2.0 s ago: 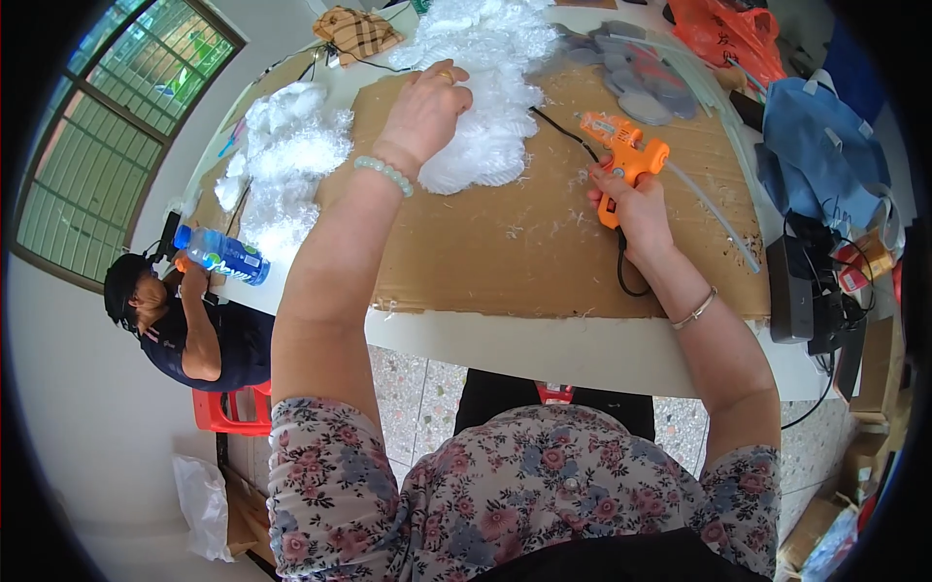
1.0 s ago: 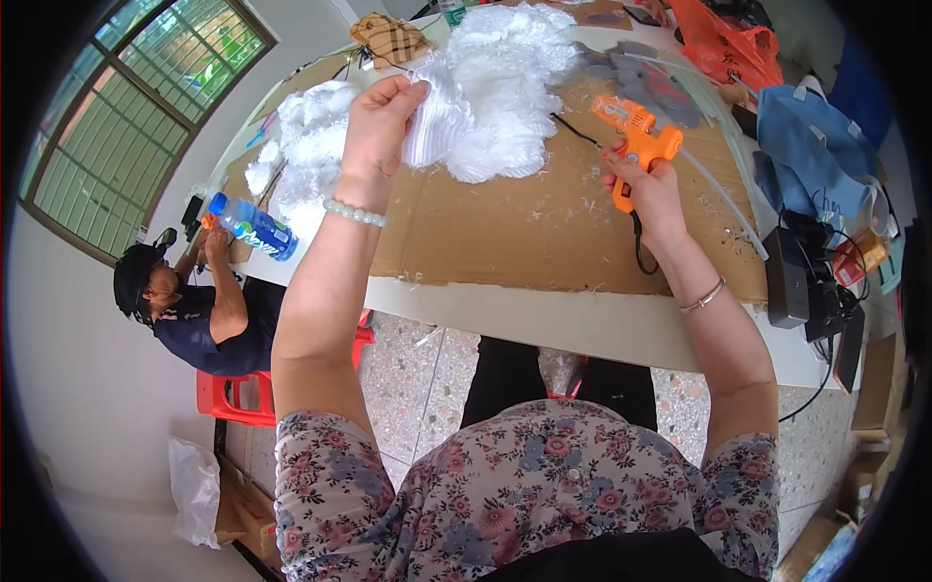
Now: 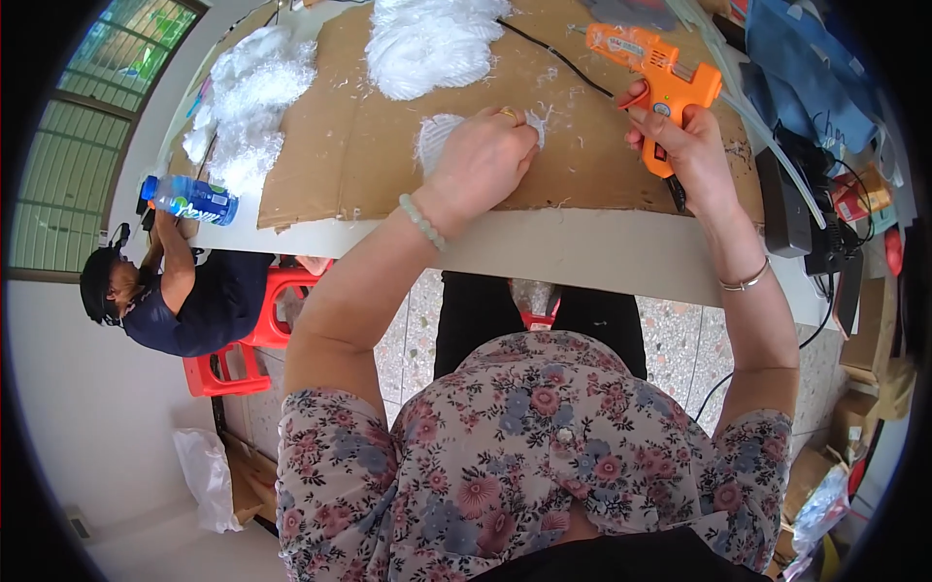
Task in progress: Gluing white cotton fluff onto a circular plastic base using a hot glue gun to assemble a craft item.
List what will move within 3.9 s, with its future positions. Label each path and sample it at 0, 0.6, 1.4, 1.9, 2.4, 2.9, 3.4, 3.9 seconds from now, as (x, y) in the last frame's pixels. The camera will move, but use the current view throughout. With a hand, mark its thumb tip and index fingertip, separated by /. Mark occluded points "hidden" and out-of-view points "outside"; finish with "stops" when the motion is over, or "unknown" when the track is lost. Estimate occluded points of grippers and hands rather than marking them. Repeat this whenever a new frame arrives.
orange hot glue gun: (663, 79) (568, 73) (725, 69) (717, 108) (705, 104) (709, 99) stops
white ribbed fluffy fabric piece: (473, 140) (502, 137) stops
clear plastic base piece: hidden hidden hidden hidden (631, 6) outside (424, 95) (445, 140)
left hand: (531, 150)/(527, 147) (485, 158)/(492, 146) (506, 11)/(506, 4) outside (649, 2)/outside outside (403, 81)/(415, 77) (422, 149)/(423, 122)
right hand: (637, 110)/(630, 94) (543, 104)/(539, 96) (696, 72)/(692, 66) (686, 115)/(685, 101) (672, 115)/(670, 104) (681, 110)/(678, 101) (680, 97)/(679, 93) (684, 102)/(681, 97)

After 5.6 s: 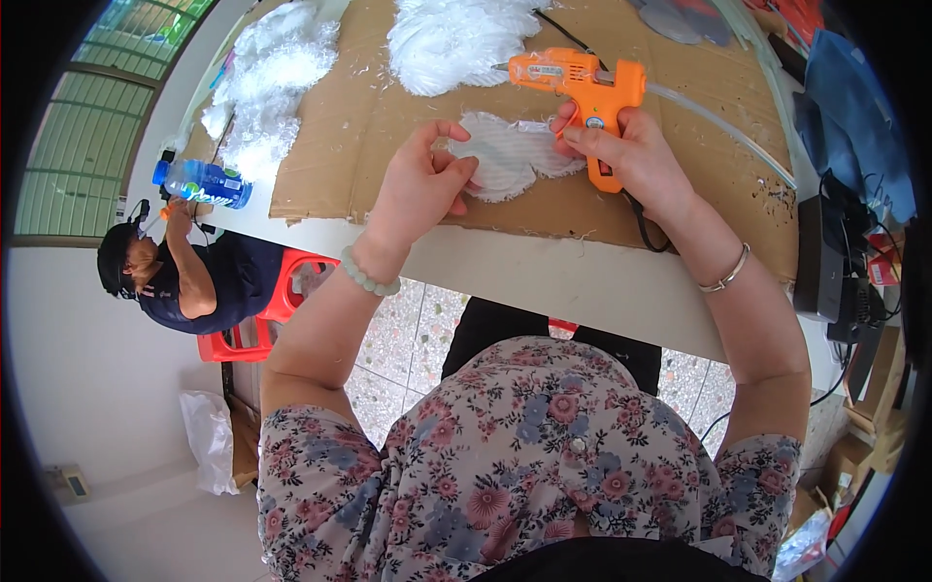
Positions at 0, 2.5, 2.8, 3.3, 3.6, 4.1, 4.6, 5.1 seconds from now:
orange hot glue gun: (590, 90) (627, 81) (627, 82) (624, 86) (616, 86) (603, 92) (603, 99) (608, 100)
white ribbed fluffy fabric piece: (510, 154) (547, 153) (552, 152) (548, 155) (517, 156) stops
clear plastic base piece: (499, 153) (545, 152) (551, 152) (545, 158) (552, 160) (552, 170) (559, 180) (558, 187)
left hand: (467, 158)/(467, 140) (533, 171)/(532, 145) (536, 169)/(538, 139) (534, 163)/(548, 129) (536, 172)/(554, 140) (537, 175)/(565, 152) (538, 182)/(580, 171) (546, 183)/(567, 168)
right hand: (571, 130)/(562, 113) (602, 107)/(594, 99) (601, 109)/(593, 101) (594, 123)/(592, 105) (585, 134)/(586, 107) (584, 139)/(576, 112) (584, 147)/(573, 122) (586, 151)/(576, 129)

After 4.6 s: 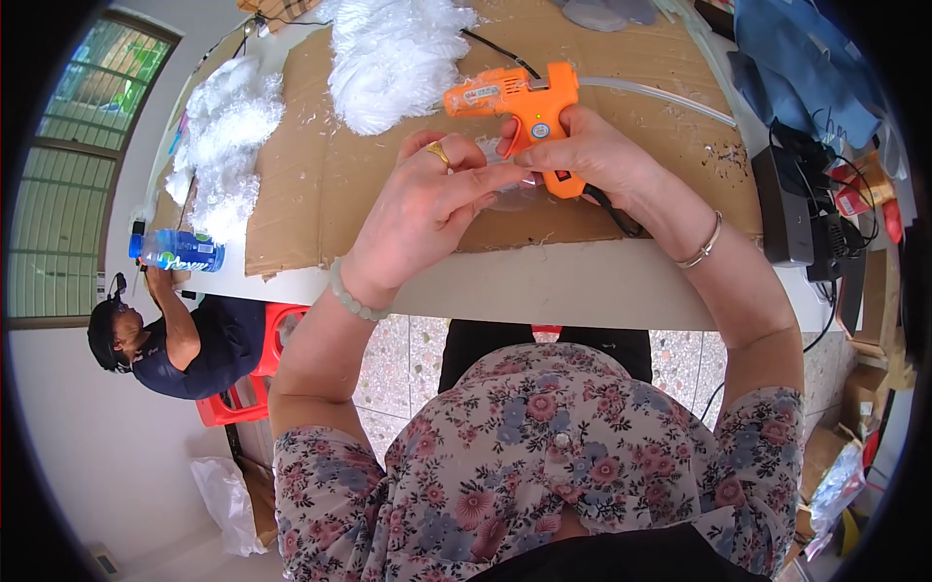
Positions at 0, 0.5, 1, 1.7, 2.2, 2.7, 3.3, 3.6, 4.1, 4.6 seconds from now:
orange hot glue gun: (530, 105) (535, 104) (546, 94) (546, 99) (551, 93) (561, 84) (560, 86) (553, 89) (545, 99) (539, 101)
clear plastic base piece: (502, 189) (506, 197) (488, 190) (500, 171) (475, 196) (459, 194) (459, 174) stops
left hand: (483, 196)/(519, 177) (491, 195)/(507, 177) outside outside (403, 165)/(395, 150) (401, 181)/(406, 172) (404, 155)/(409, 151) (408, 165)/(411, 159) stops
right hand: (520, 154)/(507, 132) (523, 157)/(511, 138) (528, 145)/(525, 125) (531, 151)/(527, 137) (530, 145)/(527, 125) (537, 118)/(536, 110) (537, 119)/(537, 111) (533, 129)/(532, 119) (529, 143)/(524, 133) unknown

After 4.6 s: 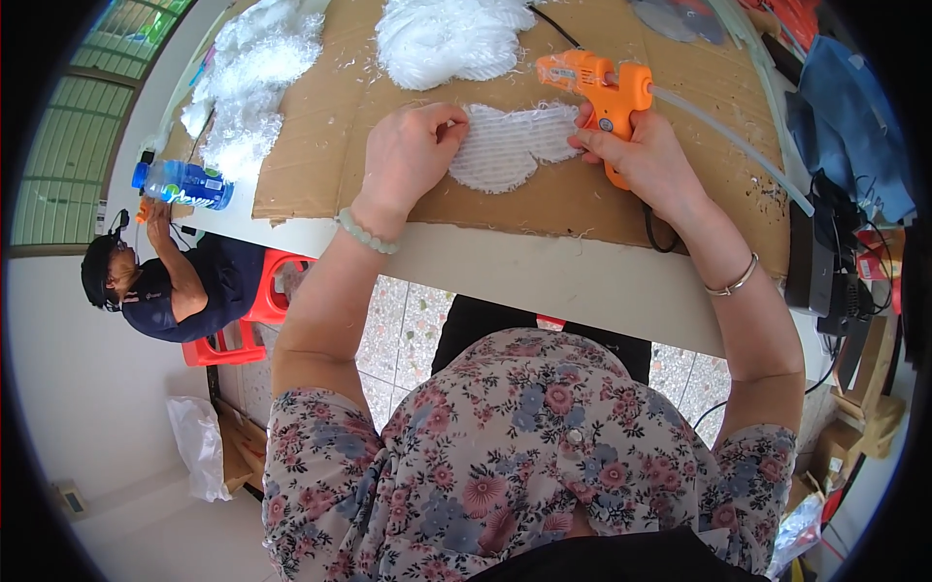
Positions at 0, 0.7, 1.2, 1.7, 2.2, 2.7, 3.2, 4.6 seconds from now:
orange hot glue gun: (604, 91) (596, 91) (537, 110) (587, 82) (685, 134) (684, 145) (679, 145) (612, 124)
left hand: (458, 126)/(459, 123) (505, 224)/(510, 194) (501, 229)/(506, 204) (505, 227)/(512, 204) (524, 210)/(528, 176) (534, 222)/(548, 179) (539, 222)/(548, 186) (543, 223)/(543, 193)

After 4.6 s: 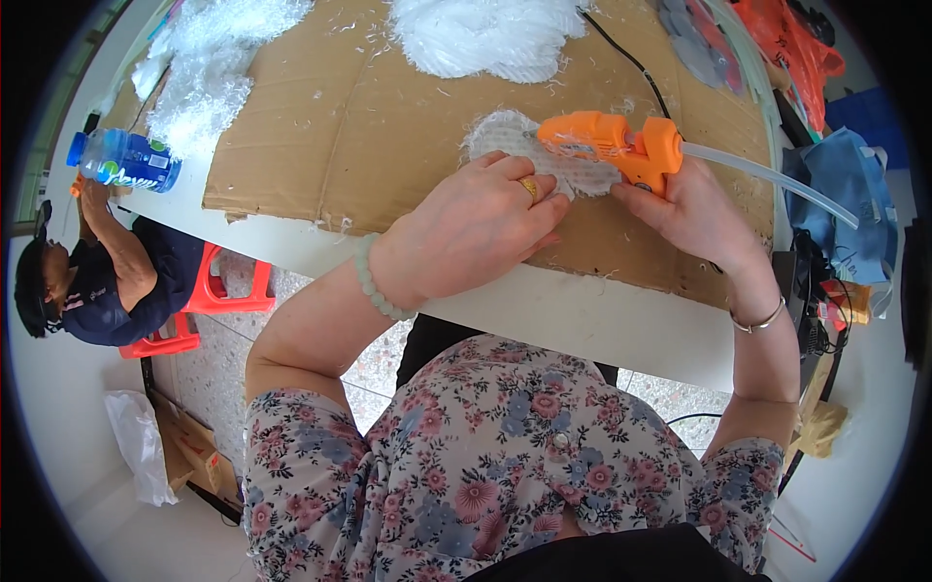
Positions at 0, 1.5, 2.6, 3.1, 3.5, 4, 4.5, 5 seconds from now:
orange hot glue gun: (623, 147) (599, 131) (681, 127) (672, 124) (669, 123) (655, 85) (662, 88) (635, 86)
white ribbed fluffy fabric piece: (536, 154) (536, 154) (536, 154) (569, 154) (577, 154) (575, 157) (539, 152) (530, 155)
clear plastic base piece: (536, 154) (536, 154) (536, 154) (569, 154) (577, 154) (575, 157) (539, 152) (530, 155)
left hand: (545, 237)/(549, 207) (543, 231)/(551, 208) (543, 220)/(551, 195) (554, 127)/(566, 123) (544, 138)/(574, 132) (543, 138)/(571, 134) (474, 92)/(500, 77) (510, 101)/(524, 86)
right hand: (624, 193)/(630, 169) (606, 179)/(607, 152) (665, 139)/(642, 127) (652, 132)/(634, 119) (646, 133)/(631, 122) (626, 90)/(611, 85) (632, 99)/(617, 90) (602, 94)/(588, 90)

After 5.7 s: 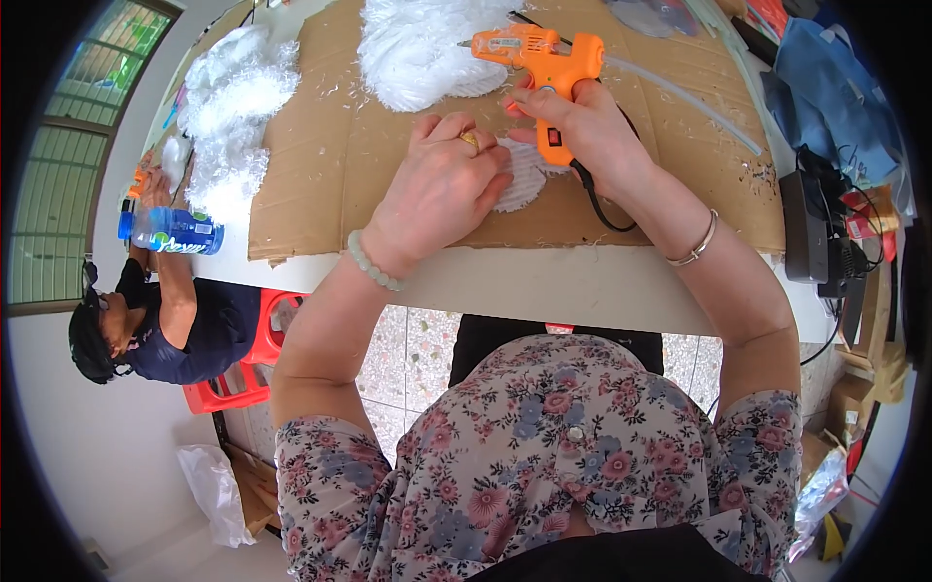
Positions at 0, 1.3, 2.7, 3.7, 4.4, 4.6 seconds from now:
orange hot glue gun: (549, 65) (514, 75) (786, 102) (552, 137) (556, 142) (557, 145)
white ribbed fluffy fabric piece: (518, 172) (498, 172) (517, 150) (508, 162) stops
clear plastic base piece: (518, 172) (498, 172) (517, 150) (508, 162) stops
left hand: (500, 176)/(501, 164) (417, 163)/(430, 142) (458, 131)/(476, 127) (447, 150)/(453, 146) (449, 143)/(452, 142) (449, 142)/(452, 142)
right hand: (523, 90)/(518, 89) (486, 104)/(485, 105) (761, 125)/(739, 103) (556, 186)/(557, 169) (567, 191)/(568, 171) (565, 194)/(570, 174)

